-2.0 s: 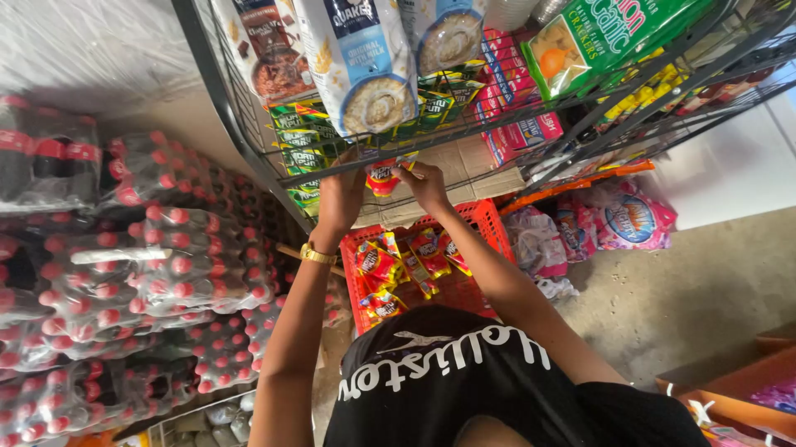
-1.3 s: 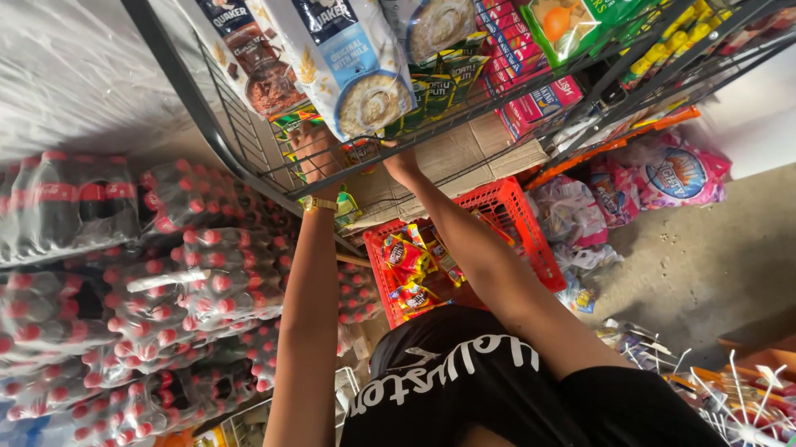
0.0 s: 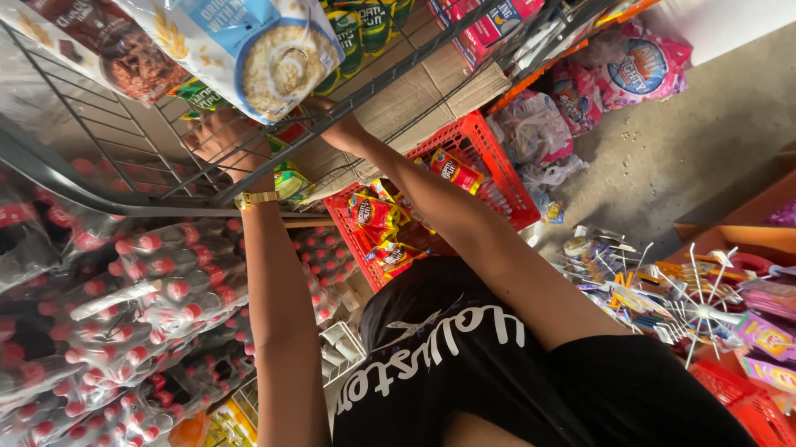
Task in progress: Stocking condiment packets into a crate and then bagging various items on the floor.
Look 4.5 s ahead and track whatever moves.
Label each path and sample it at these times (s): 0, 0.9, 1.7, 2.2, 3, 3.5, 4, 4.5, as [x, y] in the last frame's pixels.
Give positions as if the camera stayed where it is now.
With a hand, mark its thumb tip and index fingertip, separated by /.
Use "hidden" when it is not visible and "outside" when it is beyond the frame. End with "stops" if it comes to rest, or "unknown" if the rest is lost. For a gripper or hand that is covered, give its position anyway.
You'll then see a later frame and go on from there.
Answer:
red Datu Puti pouch: [389, 257] [389, 257] [416, 265] [435, 245] [463, 219] [476, 205] [497, 201] [525, 175]
left hand: [243, 106]/[235, 110] [399, 232]/[403, 220] [409, 262]/[411, 260] [426, 235]/[432, 232] [433, 201]/[439, 198] [452, 199]/[458, 200] [467, 198]/[471, 193] [482, 202]/[482, 182]
right hand: [304, 121]/[302, 102] [468, 218]/[457, 209] [429, 264]/[422, 249] [434, 257]/[428, 236] [470, 232]/[463, 223] [490, 219]/[477, 212] [512, 213]/[496, 221] [545, 193]/[521, 184]

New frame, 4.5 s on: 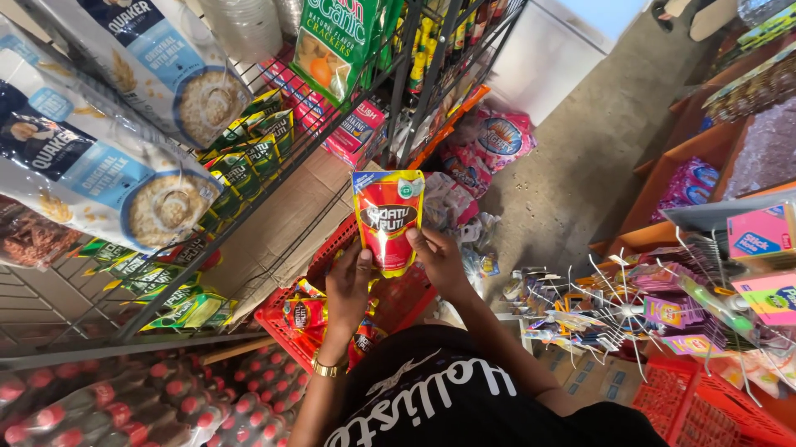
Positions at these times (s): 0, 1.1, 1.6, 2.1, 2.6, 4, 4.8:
red Datu Puti pouch: [389, 221] [223, 252] [191, 258] [189, 266] [199, 265] [187, 273] [187, 273]
red Datu Puti pouch: hidden [336, 351] [336, 351] [336, 351] [336, 351] [362, 338] [340, 301]
left hand: [368, 253]/[368, 238] [206, 250]/[194, 235] [157, 261]/[158, 261] [161, 273]/[155, 266] [173, 276]/[162, 270] [361, 340]/[361, 336] [325, 287]/[338, 277]
right hand: [414, 232]/[399, 232] [251, 225]/[247, 223] [229, 244]/[226, 241] [229, 252]/[226, 246] [236, 265]/[239, 262] [393, 323]/[391, 316] [375, 324]/[373, 315]

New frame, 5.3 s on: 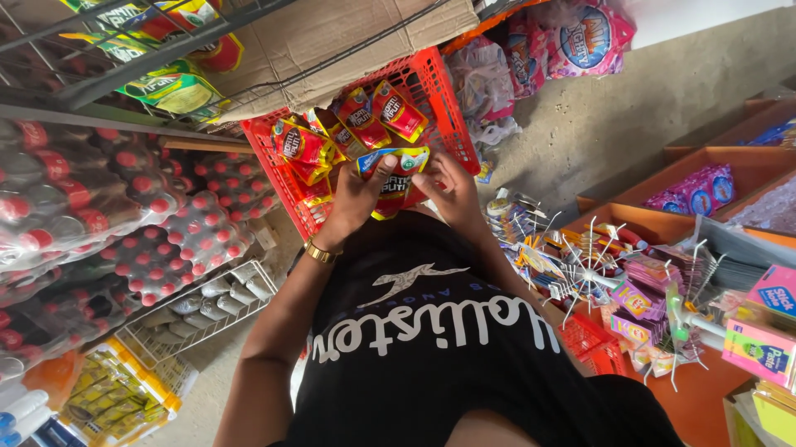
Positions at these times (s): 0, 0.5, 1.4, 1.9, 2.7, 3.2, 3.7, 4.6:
red Datu Puti pouch: [393, 180] [471, 164] [420, 175] [311, 74] [224, 69] stops
left hand: [391, 160]/[398, 161] [454, 241]/[471, 215] [426, 208]/[411, 155] [274, 88]/[281, 61] [178, 59]/[181, 44] [170, 65]/[172, 54] [145, 32]/outside [154, 7]/[152, 3]
right hand: [414, 181]/[413, 155] [499, 160]/[505, 145] [435, 145]/[433, 139] [326, 74]/[313, 45] [244, 54]/[267, 71] [240, 64]/[252, 80] [240, 73]/[253, 77] [238, 66]/[252, 77]

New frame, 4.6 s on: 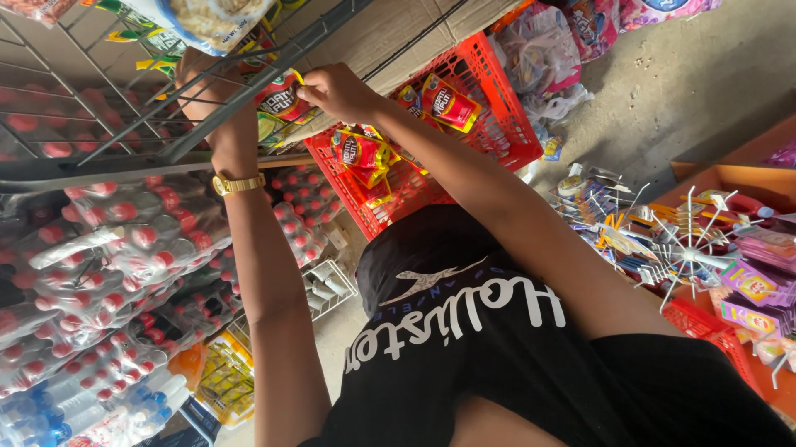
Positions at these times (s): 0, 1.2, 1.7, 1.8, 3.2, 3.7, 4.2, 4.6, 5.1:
red Datu Puti pouch: [359, 154] [365, 147] [371, 151] [370, 151] [431, 149] [432, 153] [429, 152] [402, 86] outside
left hand: [225, 59]/[223, 56] [375, 158]/[375, 159] [371, 154]/[371, 155] [367, 153]/[367, 157] [420, 168]/[419, 165] [418, 168]/[415, 167] [416, 168]/[413, 163] [375, 95]/[366, 72] [277, 35]/[275, 22]
right hand: [297, 92]/[310, 99] [401, 181]/[388, 174] [416, 173]/[406, 173] [414, 168]/[408, 167] [441, 130]/[437, 129] [451, 118]/[445, 117] [443, 157]/[438, 143] [412, 94]/[405, 72] [325, 13]/[335, 8]

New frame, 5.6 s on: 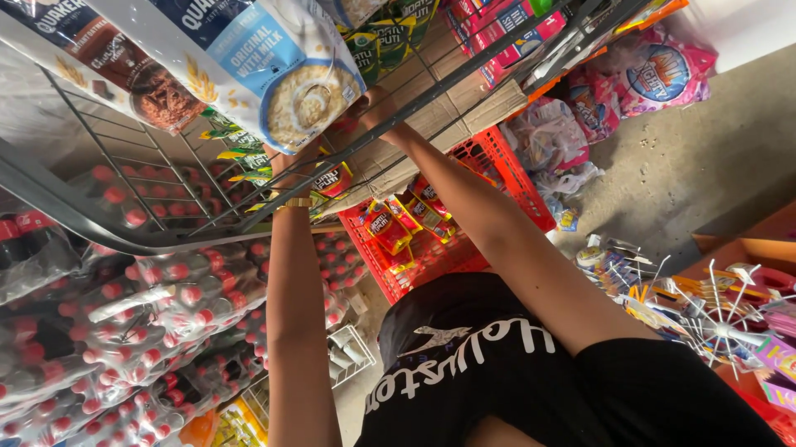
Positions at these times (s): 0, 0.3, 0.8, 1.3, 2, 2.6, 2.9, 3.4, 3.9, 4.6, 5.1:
red Datu Puti pouch: [348, 120] [344, 126] [340, 130] [331, 131] stops
red Datu Puti pouch: [403, 215] [403, 215] [403, 215] [403, 215] [403, 215] [403, 215] [403, 215] [407, 222] [408, 220] [439, 209] [441, 194]
left hand: [320, 135]/[316, 118] [324, 138]/[321, 122] [311, 132]/[307, 118] [301, 124]/[287, 108] [302, 138]/[290, 118] [346, 186]/[346, 175] [396, 214]/[396, 209] [410, 210]/[393, 220] [407, 229]/[402, 233] [415, 206]/[400, 198] [410, 186]/[408, 179]
right hand: [346, 108]/[347, 103] [346, 111]/[343, 105] [349, 121]/[338, 114] [345, 124]/[332, 107] [367, 121]/[364, 106] [414, 195]/[407, 194] [420, 229]/[416, 229] [438, 247]/[432, 248] [426, 249]/[420, 247] [437, 232]/[442, 198] [434, 208]/[430, 190]

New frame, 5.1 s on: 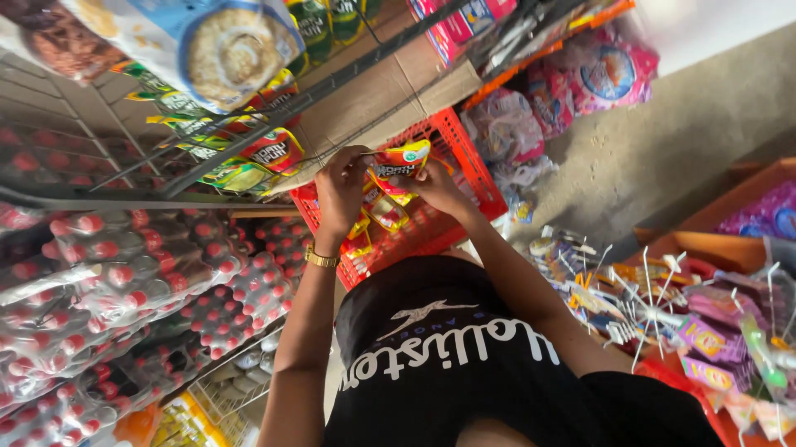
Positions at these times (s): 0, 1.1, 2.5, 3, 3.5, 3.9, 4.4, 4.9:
red Datu Puti pouch: [398, 168] [281, 128] [299, 128] [307, 134] stops
red Datu Puti pouch: [342, 210] [342, 210] [342, 210] [342, 210] [342, 210] [349, 220] [387, 215] [399, 210]
left hand: [367, 158]/[365, 150] [256, 116]/[249, 100] [263, 138]/[240, 125] [329, 207]/[329, 202] [357, 234]/[356, 240] [367, 235]/[356, 228] [395, 253]/[385, 249] [373, 190]/[376, 189]
right hand: [393, 184]/[390, 166] [298, 130]/[305, 115] [317, 135]/[322, 131] [354, 188]/[348, 186] [390, 242]/[383, 241] [384, 221]/[386, 224] [399, 216]/[393, 214] [412, 219]/[404, 202]

